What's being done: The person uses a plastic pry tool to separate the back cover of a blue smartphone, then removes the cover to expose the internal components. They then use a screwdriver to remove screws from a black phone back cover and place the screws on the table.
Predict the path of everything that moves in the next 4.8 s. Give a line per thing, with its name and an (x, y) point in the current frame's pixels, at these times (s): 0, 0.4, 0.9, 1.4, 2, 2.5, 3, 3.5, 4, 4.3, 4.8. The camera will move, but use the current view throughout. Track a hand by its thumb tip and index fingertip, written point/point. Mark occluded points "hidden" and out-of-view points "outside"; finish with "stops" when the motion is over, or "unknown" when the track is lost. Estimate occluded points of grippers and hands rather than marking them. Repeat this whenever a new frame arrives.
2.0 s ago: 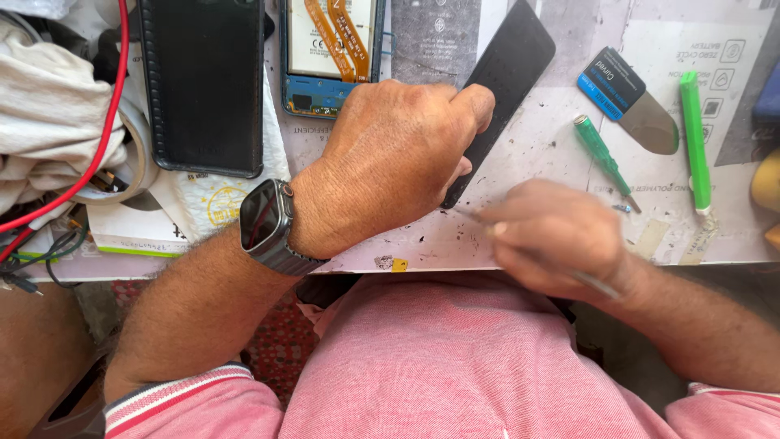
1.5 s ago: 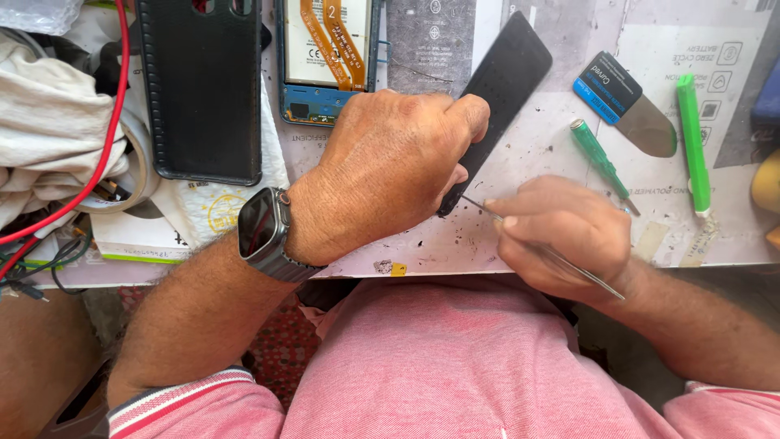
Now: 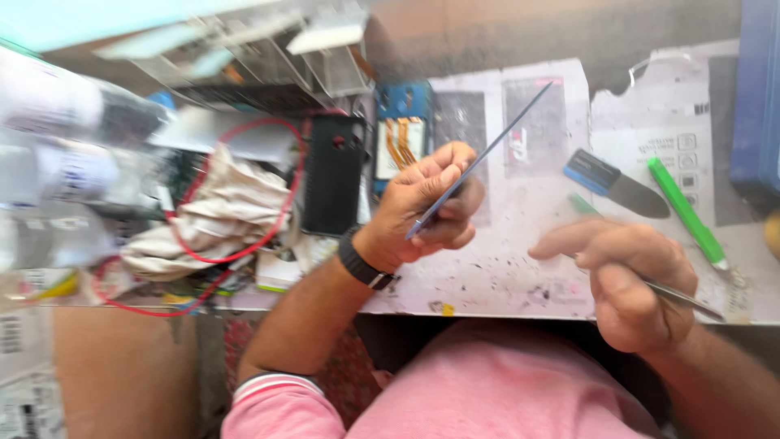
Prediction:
black phone display panel: (480, 159) (493, 170) (454, 126) (448, 125) (454, 138) (468, 160) (467, 158) (465, 161) (464, 161) (463, 162) (467, 169)
metal tweezers: (646, 284) (593, 271) (544, 239) (505, 215) (520, 278) (568, 228) (544, 239) (530, 245) (535, 231) (540, 225) (543, 222)
left hand: (446, 169)/(455, 176) (459, 172)/(472, 179) (464, 177)/(436, 172) (461, 174)/(435, 170) (458, 166)/(442, 154) (461, 201)/(458, 183) (456, 203)/(451, 173) (457, 206)/(447, 172) (454, 206)/(441, 175) (455, 203)/(441, 177) (454, 209)/(442, 180)
right hand: (602, 268)/(581, 264) (552, 256)/(526, 249) (497, 228)/(514, 215) (486, 201)/(495, 196) (494, 269)/(521, 271) (531, 235)/(530, 218) (503, 237)/(506, 222) (495, 237)/(496, 227) (495, 227)/(496, 218) (502, 214)/(505, 205) (509, 208)/(515, 199)

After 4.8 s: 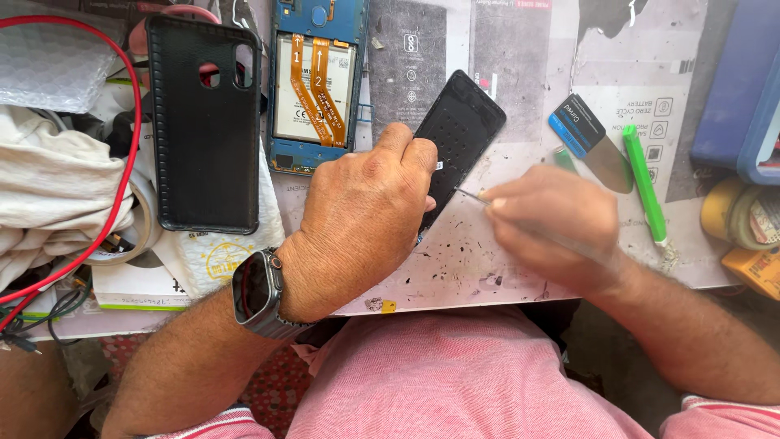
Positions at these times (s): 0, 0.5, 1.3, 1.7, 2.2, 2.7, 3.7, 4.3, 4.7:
metal tweezers: (536, 229) (552, 219) (531, 242) (521, 251) (535, 248) (537, 234) (552, 219) (566, 209) (548, 225)
metal pry blade with black and blue grip: (591, 143) (591, 141) (591, 139) (591, 139) (591, 139) (591, 139) (591, 139) (598, 126) (598, 127)
small green screwdriver: (565, 162) (568, 151) (580, 177) stops
right hand: (496, 206)/(506, 199) (499, 199)/(511, 193) (489, 216)/(499, 209) (485, 226)/(490, 214) (478, 223)/(488, 217) (481, 228)/(490, 217) (514, 185)/(524, 182) (521, 172)/(531, 170) (499, 196)/(510, 191)

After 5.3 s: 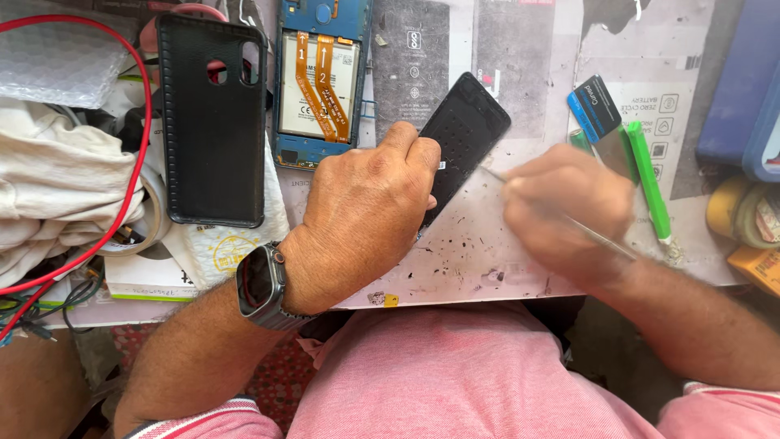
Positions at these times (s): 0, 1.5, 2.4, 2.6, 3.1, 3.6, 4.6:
black phone display panel: (453, 152) (462, 152) (514, 144) (505, 148) (475, 154) (492, 157) (477, 161)
metal tweezers: (558, 212) (534, 252) (549, 196) (543, 204) (544, 202) (545, 201) (621, 236)
left hand: (434, 202)/(422, 171) (437, 202)/(425, 170) (481, 191)/(472, 185) (476, 189)/(468, 185) (470, 185)/(462, 170) (482, 198)/(472, 180) (461, 196)/(458, 168)
right hand: (499, 209)/(506, 204) (479, 237)/(487, 234) (480, 199)/(502, 200) (504, 194)/(510, 204) (540, 200)/(563, 220) (513, 195)/(513, 207) (578, 238)/(561, 240)

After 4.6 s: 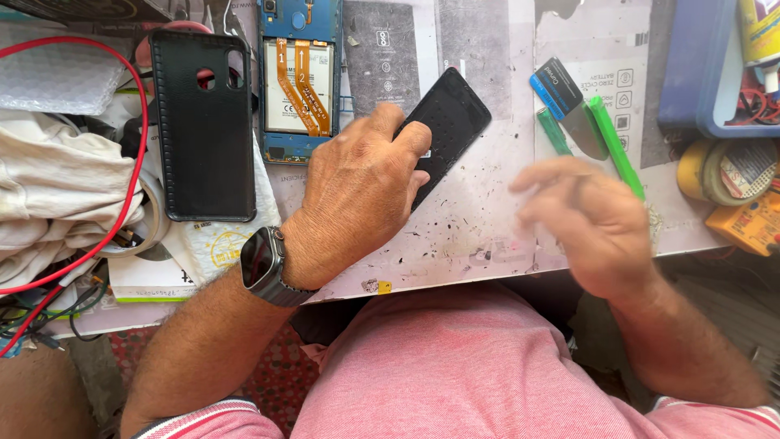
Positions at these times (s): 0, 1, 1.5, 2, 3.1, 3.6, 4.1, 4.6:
metal tweezers: (575, 195) (513, 208) (520, 202) (525, 193) (516, 223) (523, 212) (532, 200) (488, 241)
left hand: (427, 179)/(419, 152) (420, 178)/(436, 137) (425, 178)/(435, 133) (425, 177)/(434, 134) (427, 185)/(435, 141) stops
right hand: (538, 202)/(524, 209) (486, 196)/(488, 186) (479, 189)/(489, 181) (480, 184)/(488, 175) (481, 193)/(490, 189) (477, 193)/(487, 188) (481, 186)/(486, 185) (459, 214)/(469, 211)

